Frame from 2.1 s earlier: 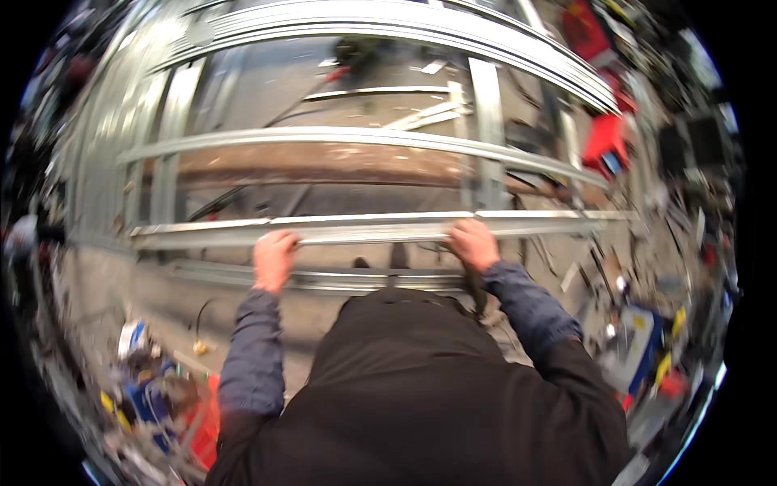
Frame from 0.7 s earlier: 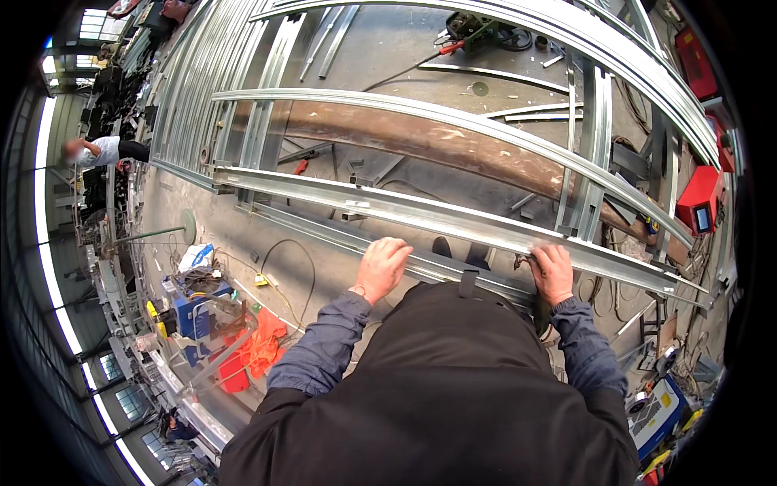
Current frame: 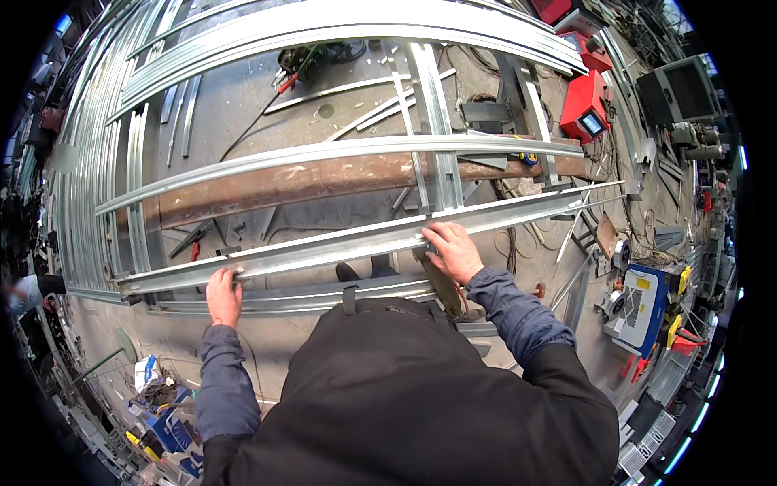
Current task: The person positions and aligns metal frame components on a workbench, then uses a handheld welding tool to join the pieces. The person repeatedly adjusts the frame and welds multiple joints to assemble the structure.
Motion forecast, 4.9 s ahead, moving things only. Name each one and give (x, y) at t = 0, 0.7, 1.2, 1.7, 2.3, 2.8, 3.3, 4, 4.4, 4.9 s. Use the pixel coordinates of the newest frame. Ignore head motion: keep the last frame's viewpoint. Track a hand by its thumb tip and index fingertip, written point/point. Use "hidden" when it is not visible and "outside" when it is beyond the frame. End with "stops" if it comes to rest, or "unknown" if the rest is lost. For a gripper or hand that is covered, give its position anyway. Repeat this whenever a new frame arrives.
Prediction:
wide galvanized steel channel: (340, 247) (336, 246) (261, 260) stops
thin galvanized steel tube: (330, 153) (330, 153) (330, 153) (220, 172) (224, 237) (252, 256) (257, 255) (356, 244) (379, 239) (371, 240)
left hand: (239, 285)/(233, 272) (245, 288)/(235, 273) (297, 314)/(289, 300) (270, 277)/(256, 263) (265, 241)/(249, 229) (312, 249)/(297, 240) (320, 249)/(305, 242) (287, 276)/(276, 268) (301, 266)/(293, 256) (301, 274)/(297, 255)
right hand: (433, 254)/(427, 232) (418, 197)/(416, 183) (382, 151)/(354, 141) (371, 148)/(380, 142) (467, 198)/(479, 191) (488, 203)/(500, 193) (490, 206)/(494, 194) (452, 215)/(457, 202) (466, 235)/(469, 221) (466, 235)/(468, 222)

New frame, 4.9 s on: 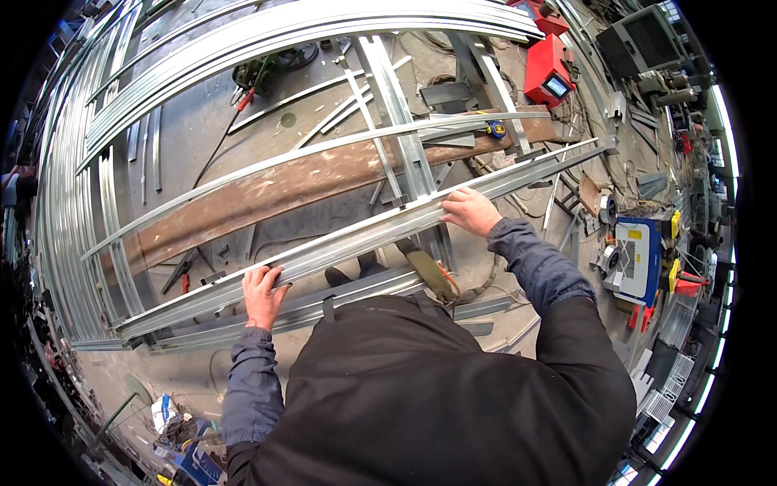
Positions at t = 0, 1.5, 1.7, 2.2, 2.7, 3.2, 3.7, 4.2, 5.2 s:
thin galvanized steel tube: (350, 242) (268, 264) stops
thin galvanized steel tube: (310, 151) (218, 183) (208, 193) (172, 246) (226, 273) (224, 276) (329, 238) (366, 223) (310, 247)
left hand: (287, 287)/(279, 270) (288, 286)/(279, 262) (289, 282)/(272, 260) (209, 246)/(188, 229) (265, 266)/(251, 269) (259, 270)/(248, 269) (253, 286)/(243, 281) (250, 285)/(243, 281) (263, 293)/(251, 275)
right hand: (445, 219)/(444, 206) (331, 161)/(320, 143) (317, 158)/(330, 148) (463, 168)/(477, 174) (478, 173)/(488, 169) (459, 182)/(461, 178) (446, 202)/(450, 194) (435, 214)/(437, 204) (443, 234)/(434, 220)

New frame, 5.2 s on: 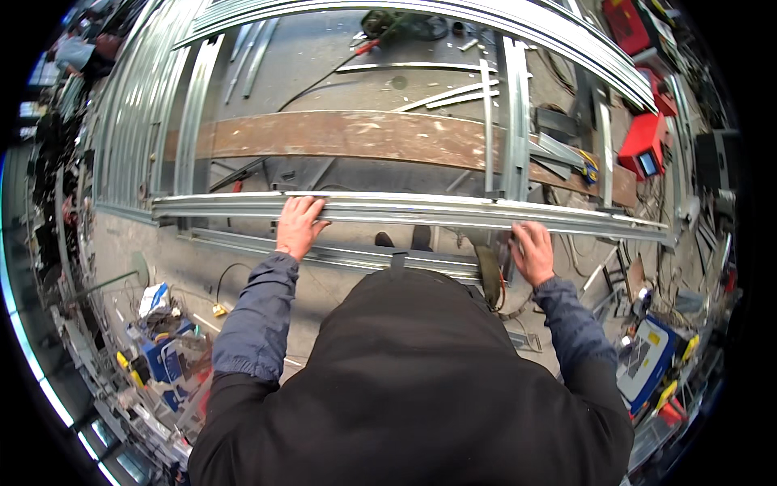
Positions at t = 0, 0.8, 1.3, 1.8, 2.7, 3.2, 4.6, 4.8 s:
thin galvanized steel tube: (388, 200) (338, 191) stops
silver and yellow welding gun: hidden (449, 230) (366, 240) (312, 269) (154, 180) (126, 147) (178, 204) (190, 196)
left hand: (326, 223)/(323, 201) (340, 245)/(337, 217) (360, 269)/(369, 270) (316, 290)/(344, 274) (162, 230)/(165, 212) (215, 212)/(205, 192) (201, 216)/(194, 205) (196, 208)/(197, 201)
right hand: (515, 243)/(515, 226) (465, 238)/(460, 231) (444, 289)/(421, 262) (438, 332)/(406, 316) (164, 245)/(163, 196) (112, 177)/(148, 134) (176, 219)/(185, 213) (186, 214)/(195, 208)

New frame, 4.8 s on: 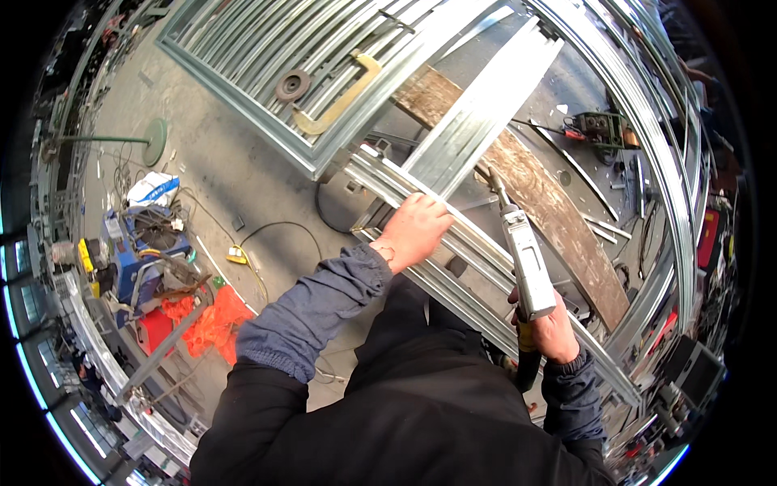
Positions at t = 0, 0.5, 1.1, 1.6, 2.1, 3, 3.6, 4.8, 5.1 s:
silver and yellow welding gun: (528, 267) (537, 286) (530, 279) (472, 271) (400, 258) (386, 260) (386, 257) (396, 267) (498, 246)
left hand: (441, 228)/(449, 220) (437, 225)/(444, 220) (428, 257)/(443, 231) (441, 249)/(449, 224) (443, 253)/(453, 223) stops
right hand: (523, 298)/(513, 279) (533, 309)/(530, 281) (529, 306)/(521, 294) (479, 308)/(469, 281) (416, 291)/(409, 260) (404, 290)/(405, 253) (409, 287)/(407, 254) (416, 301)/(414, 264) (508, 293)/(483, 272)

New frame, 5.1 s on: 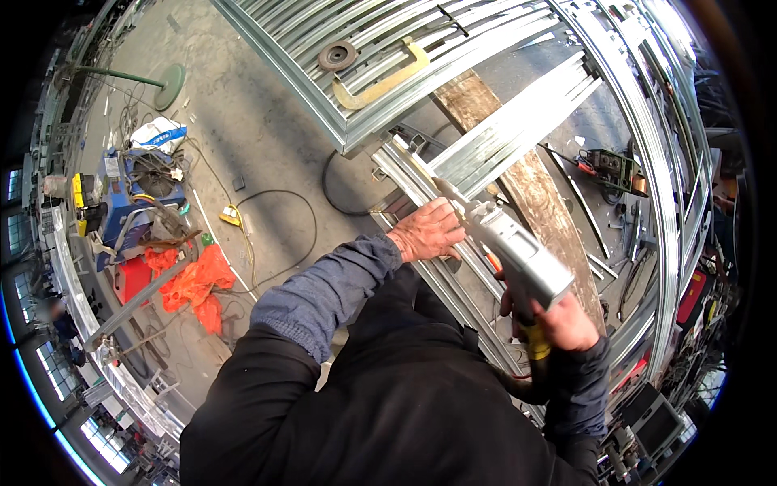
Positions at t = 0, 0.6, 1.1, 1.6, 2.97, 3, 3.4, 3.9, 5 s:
silver and yellow welding gun: (520, 255) (483, 188) (480, 184) (482, 185) (583, 409) (582, 408) (562, 419) (538, 409) (532, 406)
left hand: (453, 257)/(461, 229) (448, 255)/(464, 231) (447, 256)/(460, 231) (448, 256)/(462, 229) (458, 265)/(480, 246) (463, 272)/(486, 254) (515, 327)/(534, 316) (513, 328)/(533, 318) (506, 326)/(528, 330)
right hand: (523, 300)/(499, 278) (502, 199)/(481, 224) (504, 192)/(479, 220) (504, 193)/(480, 221) (576, 423)/(566, 401) (573, 426)/(565, 404) (553, 436)/(551, 422) (536, 426)/(541, 407) (533, 424)/(539, 405)

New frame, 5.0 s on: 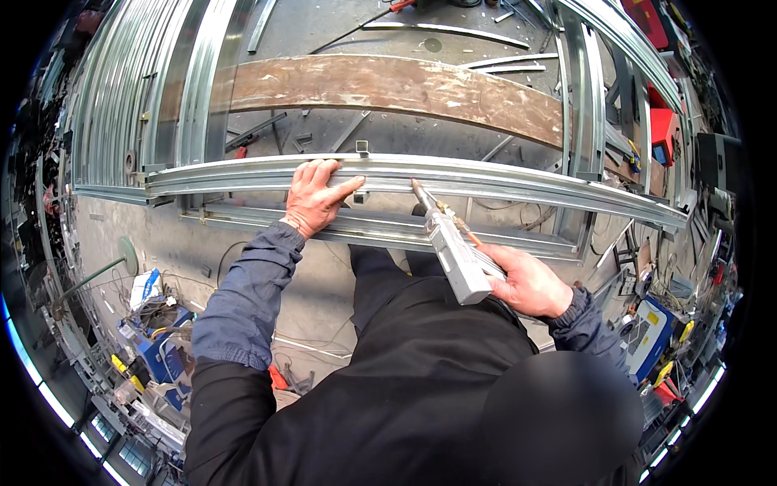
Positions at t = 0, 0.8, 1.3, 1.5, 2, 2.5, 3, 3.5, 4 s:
silver and yellow welding gun: (456, 258) (489, 255) (470, 253) (449, 253) (440, 256) (440, 256) (444, 255) stops
left hand: (341, 197)/(362, 179) (402, 220)/(412, 189) (489, 202)/(495, 174) stops
right hand: (483, 283)/(475, 249) (508, 284)/(502, 246) (493, 280)/(482, 244) (478, 281)/(470, 243) (468, 283)/(462, 242) (468, 284)/(465, 245) (471, 284)/(469, 246) stops

